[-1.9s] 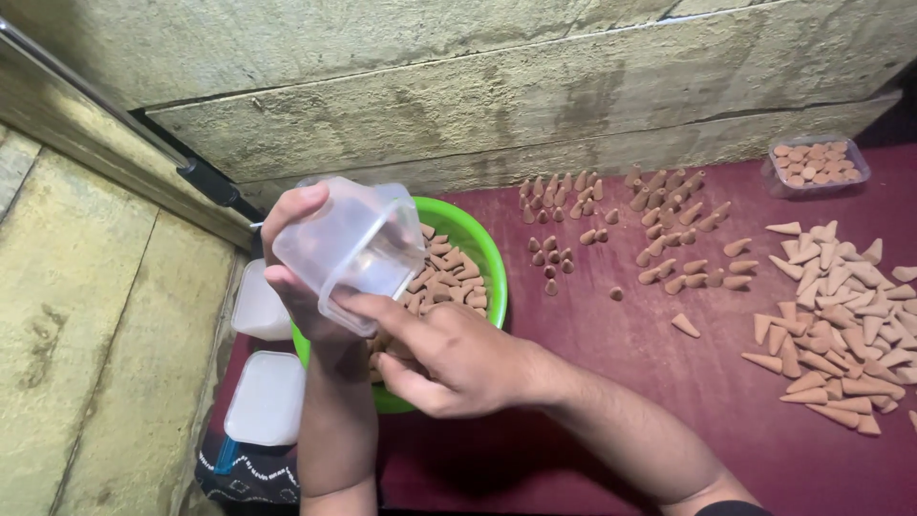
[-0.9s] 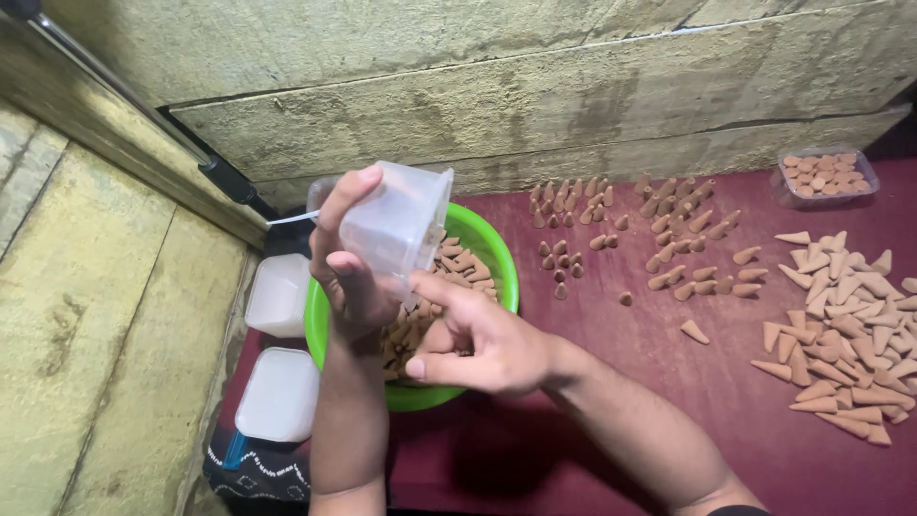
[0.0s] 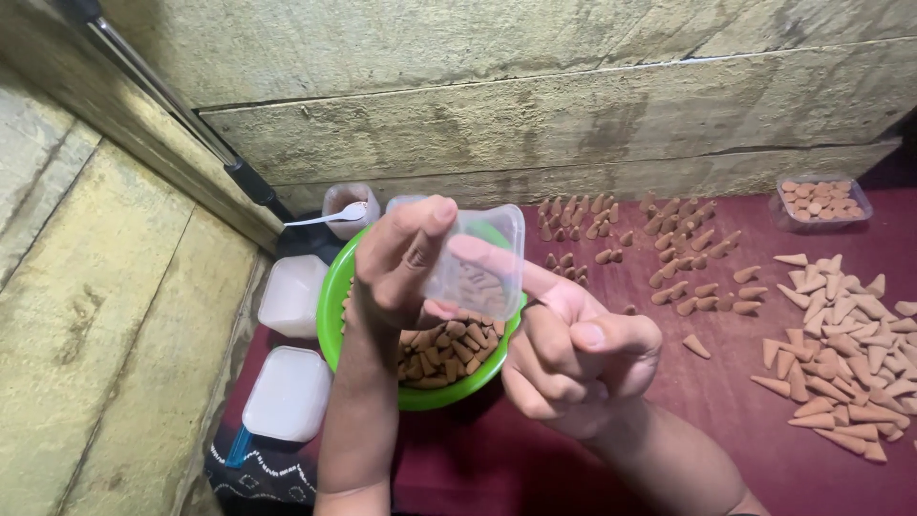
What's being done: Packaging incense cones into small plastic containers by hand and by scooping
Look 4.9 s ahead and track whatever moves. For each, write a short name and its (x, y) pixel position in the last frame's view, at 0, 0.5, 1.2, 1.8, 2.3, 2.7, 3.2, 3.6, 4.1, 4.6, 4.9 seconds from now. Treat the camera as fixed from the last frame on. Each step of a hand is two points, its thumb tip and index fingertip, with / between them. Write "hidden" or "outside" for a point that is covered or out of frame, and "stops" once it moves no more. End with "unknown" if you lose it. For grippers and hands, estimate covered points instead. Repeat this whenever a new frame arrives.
empty clear plastic container: (467, 258) (450, 235) (453, 242) (427, 228) (435, 226) (414, 233) (420, 217) (434, 222) (421, 236) (442, 244) (463, 252)
left hand: (447, 319)/(444, 210) (422, 291)/(421, 189) (421, 200)/(458, 180) (371, 198)/(439, 210) (390, 198)/(429, 153) (352, 219)/(415, 181) (363, 192)/(422, 163) (369, 203)/(428, 149) (351, 216)/(420, 157) (388, 208)/(447, 166) (422, 201)/(483, 185)
right hand: (584, 344)/(466, 259) (531, 254)/(487, 222) (504, 260)/(470, 212) (443, 319)/(413, 254) (455, 289)/(448, 223) (413, 349)/(393, 266) (438, 305)/(440, 298) (433, 329)/(418, 237) (439, 331)/(411, 250) (478, 331)/(412, 266) (474, 332)/(422, 270)

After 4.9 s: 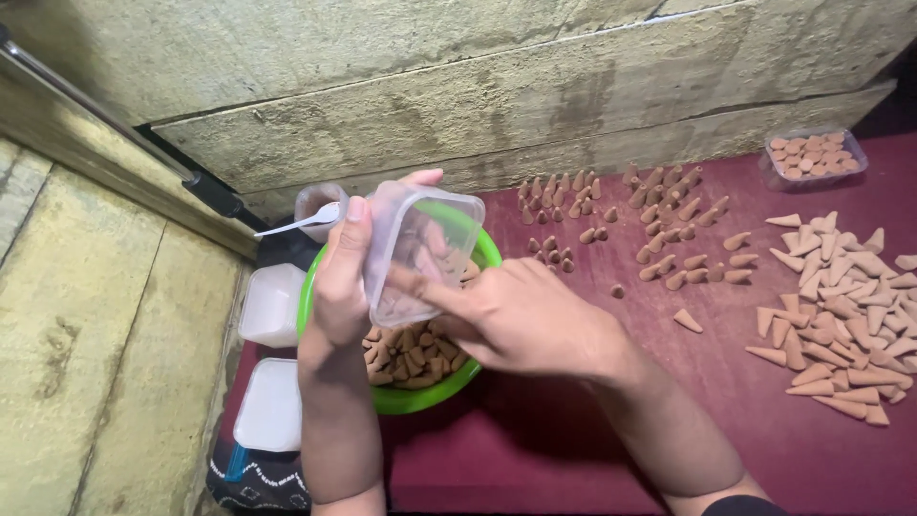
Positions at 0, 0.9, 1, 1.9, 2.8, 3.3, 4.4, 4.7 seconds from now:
empty clear plastic container: (417, 249) (416, 252) (416, 251) (355, 255) (369, 224) (384, 227) (405, 245) (415, 256)
left hand: (360, 202)/(434, 174) (363, 204)/(440, 222) (360, 208)/(435, 188) (273, 242)/(353, 179) (305, 210)/(357, 146) (323, 221)/(373, 153) (359, 277)/(386, 182) (374, 303)/(391, 208)
right hand: (445, 328)/(381, 271) (462, 314)/(399, 273) (465, 303)/(398, 265) (418, 328)/(372, 266) (419, 274)/(424, 272) (390, 370)/(351, 281) (473, 229)/(424, 244) (544, 249)/(399, 271)

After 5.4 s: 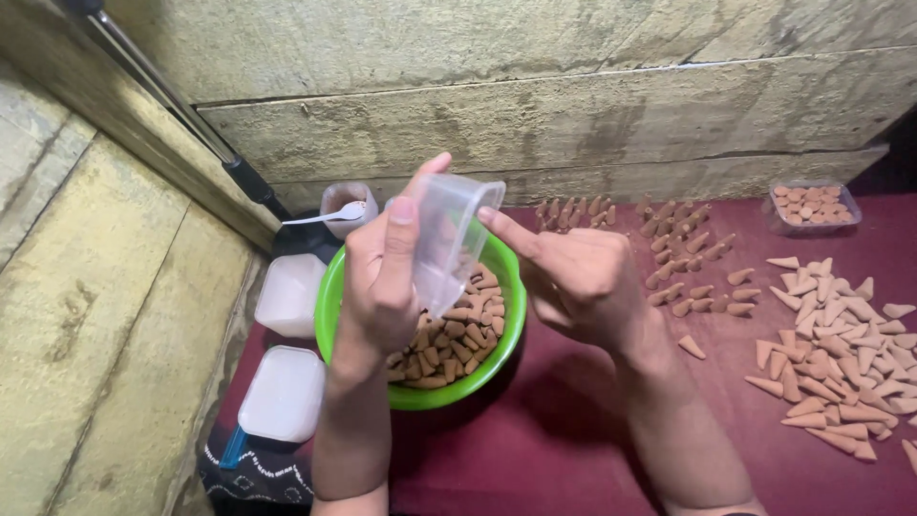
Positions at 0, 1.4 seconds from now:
empty clear plastic container: (450, 238) (412, 222)
left hand: (402, 205)/(445, 163) (358, 207)/(406, 153)
right hand: (525, 250)/(491, 217) (452, 323)/(440, 305)

